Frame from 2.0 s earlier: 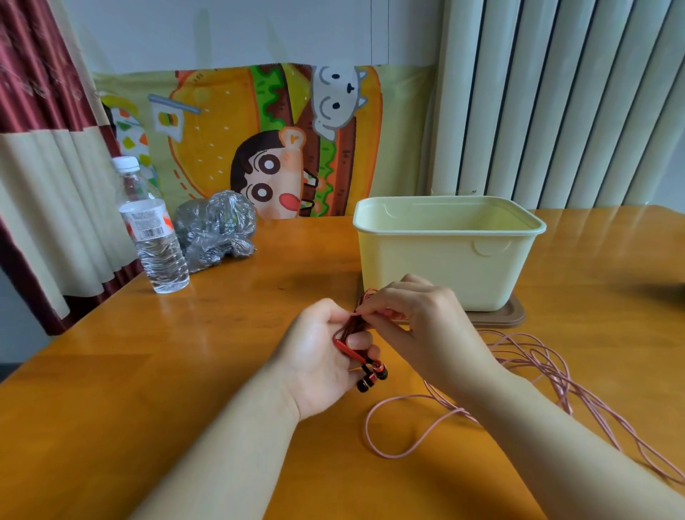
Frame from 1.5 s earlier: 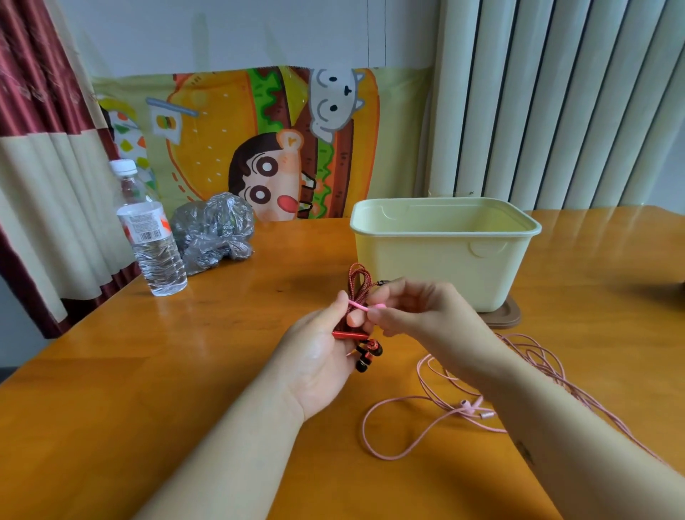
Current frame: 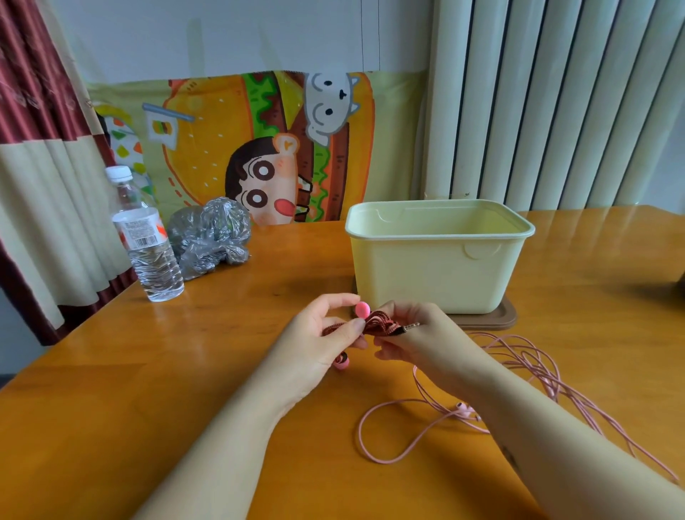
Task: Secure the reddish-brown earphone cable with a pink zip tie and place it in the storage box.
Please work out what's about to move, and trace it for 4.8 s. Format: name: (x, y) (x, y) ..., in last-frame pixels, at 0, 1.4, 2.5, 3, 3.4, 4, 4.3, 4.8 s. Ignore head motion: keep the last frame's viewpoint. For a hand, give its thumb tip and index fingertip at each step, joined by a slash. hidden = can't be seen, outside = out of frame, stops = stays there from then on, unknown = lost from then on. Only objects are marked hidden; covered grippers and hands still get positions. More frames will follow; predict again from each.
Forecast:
reddish-brown earphone cable: (370, 327) (360, 322) (359, 341) (359, 347) (358, 347) (359, 336) (348, 338) (348, 339)
pink zip tie: (362, 311) (364, 313) (366, 319) (370, 310) (367, 306) (365, 302) (358, 303) (352, 301)
left hand: (363, 315)/(368, 304) (366, 314)/(367, 304) (366, 311)/(376, 307) (368, 319)/(375, 299) (365, 320)/(374, 298) (359, 311)/(371, 289) (366, 300)/(370, 293) (357, 301)/(362, 296)
right hand: (370, 331)/(366, 333) (366, 314)/(359, 308) (360, 324)/(369, 317) (367, 313)/(364, 311) (365, 310)/(362, 308) (365, 310)/(372, 306) (361, 310)/(365, 315) (365, 315)/(371, 317)

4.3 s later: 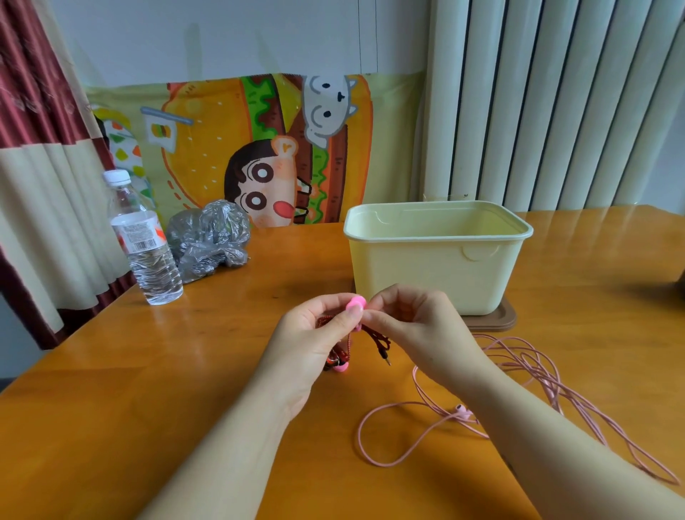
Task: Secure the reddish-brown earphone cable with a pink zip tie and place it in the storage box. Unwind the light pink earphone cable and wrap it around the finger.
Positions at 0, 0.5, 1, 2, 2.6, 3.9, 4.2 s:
reddish-brown earphone cable: (347, 341) (347, 342) (360, 342) (369, 336) (365, 332) (421, 197) hidden
pink zip tie: (356, 306) (351, 303) (360, 314) (360, 319) (362, 310) (413, 188) hidden
left hand: (364, 303)/(369, 295) (355, 303)/(361, 298) (365, 308)/(367, 291) (366, 331)/(373, 303) (366, 312)/(370, 288) (352, 340)/(358, 327) (368, 340)/(376, 327)
right hand: (360, 313)/(363, 317) (363, 318)/(370, 320) (369, 316)/(371, 311) (367, 321)/(364, 318) (364, 322)/(365, 316) (425, 187)/(416, 184) (432, 230)/(418, 228)

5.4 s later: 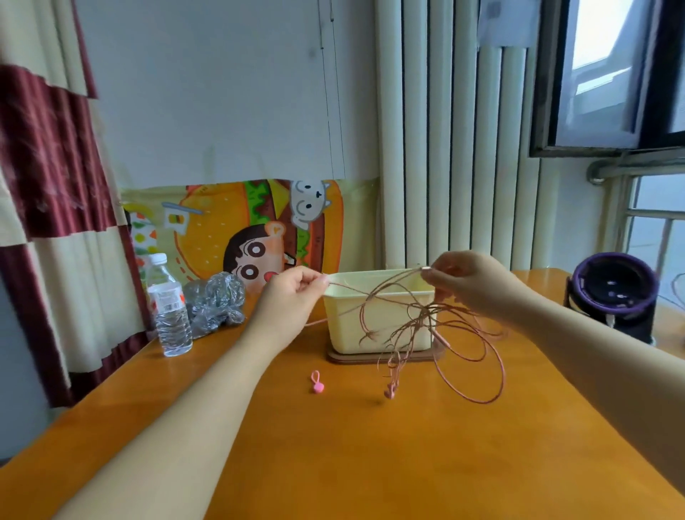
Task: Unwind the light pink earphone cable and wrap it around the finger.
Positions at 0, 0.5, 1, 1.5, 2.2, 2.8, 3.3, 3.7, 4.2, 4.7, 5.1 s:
light pink earphone cable: (423, 322) (394, 362) (399, 419) (422, 421) (376, 402) (277, 368) (352, 399) (366, 387) (306, 344) (310, 350) (330, 397)
left hand: (326, 271)/(331, 279) (252, 313)/(253, 319) (281, 344)/(285, 342) (389, 426)/(395, 423) (348, 288)/(356, 292) (259, 286)/(278, 319) (359, 312)/(347, 291) (356, 314)/(364, 303) (245, 294)/(263, 295) (238, 285)/(243, 283) (293, 297)/(291, 281)
right hand: (417, 271)/(422, 282) (472, 255)/(465, 290) (432, 256)/(412, 271) (433, 252)/(415, 265) (351, 346)/(351, 359) (452, 293)/(439, 307) (313, 329)/(321, 284) (371, 306)/(365, 322) (483, 311)/(472, 300) (457, 344)/(469, 364) (429, 376)/(438, 333)

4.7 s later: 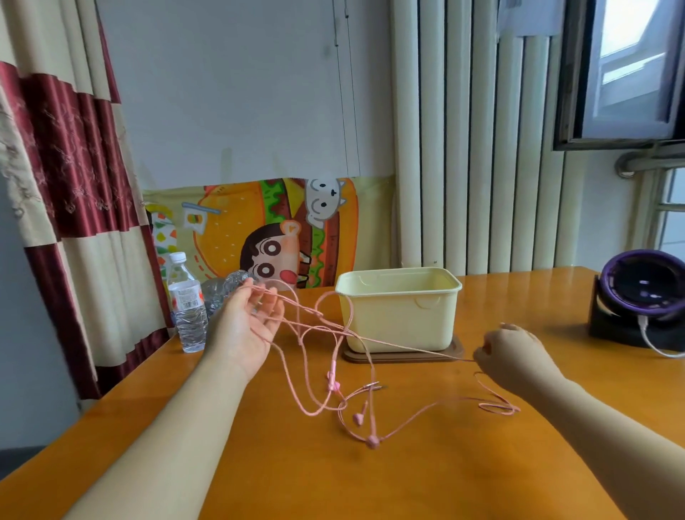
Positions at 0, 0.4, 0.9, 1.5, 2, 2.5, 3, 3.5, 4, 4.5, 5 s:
light pink earphone cable: (326, 348) (347, 396) (361, 396) (380, 401) (382, 401) (375, 402) (403, 388) (411, 373) (410, 386) (437, 381) (388, 314)
left hand: (256, 283)/(260, 281) (309, 296)/(307, 280) (288, 277)/(296, 270) (328, 343)/(319, 359) (338, 275)/(359, 282) (316, 258)/(337, 270) (244, 287)/(257, 276) (274, 317)/(292, 312) (299, 336)/(313, 309) (432, 423)/(431, 393) (380, 278)/(368, 278)
right hand: (476, 344)/(489, 365) (447, 377)/(457, 333) (394, 326)/(381, 323) (390, 283)/(398, 304) (400, 289)/(401, 291) (401, 291)/(403, 293) (441, 288)/(421, 331) (426, 246)/(417, 288) (421, 260)/(423, 305) (435, 279)/(431, 325) (450, 254)/(433, 307)

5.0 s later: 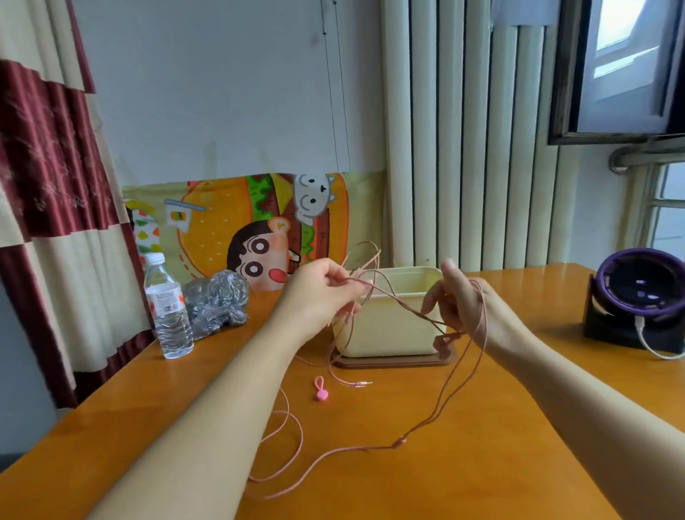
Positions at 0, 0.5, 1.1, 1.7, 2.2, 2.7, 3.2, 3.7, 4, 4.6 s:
light pink earphone cable: (375, 322) (312, 337) (275, 424) (273, 440) (267, 451) (282, 451) (302, 447) (295, 432) (297, 434) (281, 426)
left hand: (367, 282)/(353, 282) (269, 251)/(281, 273) (201, 338)/(213, 333) (322, 366)/(327, 352) (284, 315)/(301, 343) (315, 312)/(324, 346) (323, 294)/(351, 345) (293, 297)/(314, 303) (345, 285)/(358, 314) (277, 237)/(290, 249)
right hand: (442, 257)/(423, 314) (449, 254)/(437, 305) (438, 265)/(424, 305) (350, 249)/(339, 301) (317, 269)/(324, 321) (318, 337)/(336, 352) (334, 291)/(327, 320) (357, 411)/(357, 431) (341, 335)/(330, 321) (399, 328)/(397, 360)

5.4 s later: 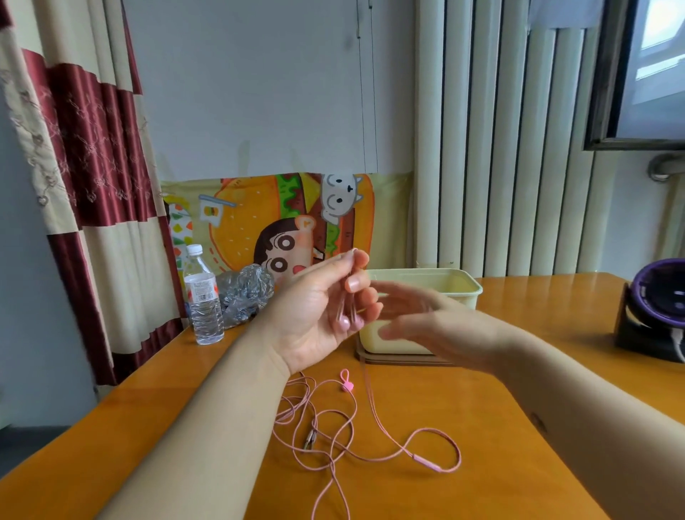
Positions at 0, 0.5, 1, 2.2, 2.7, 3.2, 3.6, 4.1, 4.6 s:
light pink earphone cable: (337, 418) (335, 415) (336, 415) (339, 403) (353, 394) (330, 396) (338, 394) (321, 402) (356, 303)
left hand: (357, 247)/(368, 256) (346, 225)/(366, 219) (358, 277)/(384, 293) (357, 291)/(376, 300) (381, 298)/(401, 323) (326, 267)/(353, 260) (366, 288)/(393, 331) (341, 267)/(366, 263) (348, 244)/(392, 246)
right hand: (374, 338)/(355, 289) (344, 319)/(346, 356) (362, 275)/(378, 302) (361, 338)/(392, 360) (374, 292)/(389, 298) (357, 372)/(347, 387) (399, 250)/(386, 274) (359, 360)/(362, 384) (374, 307)/(379, 342)

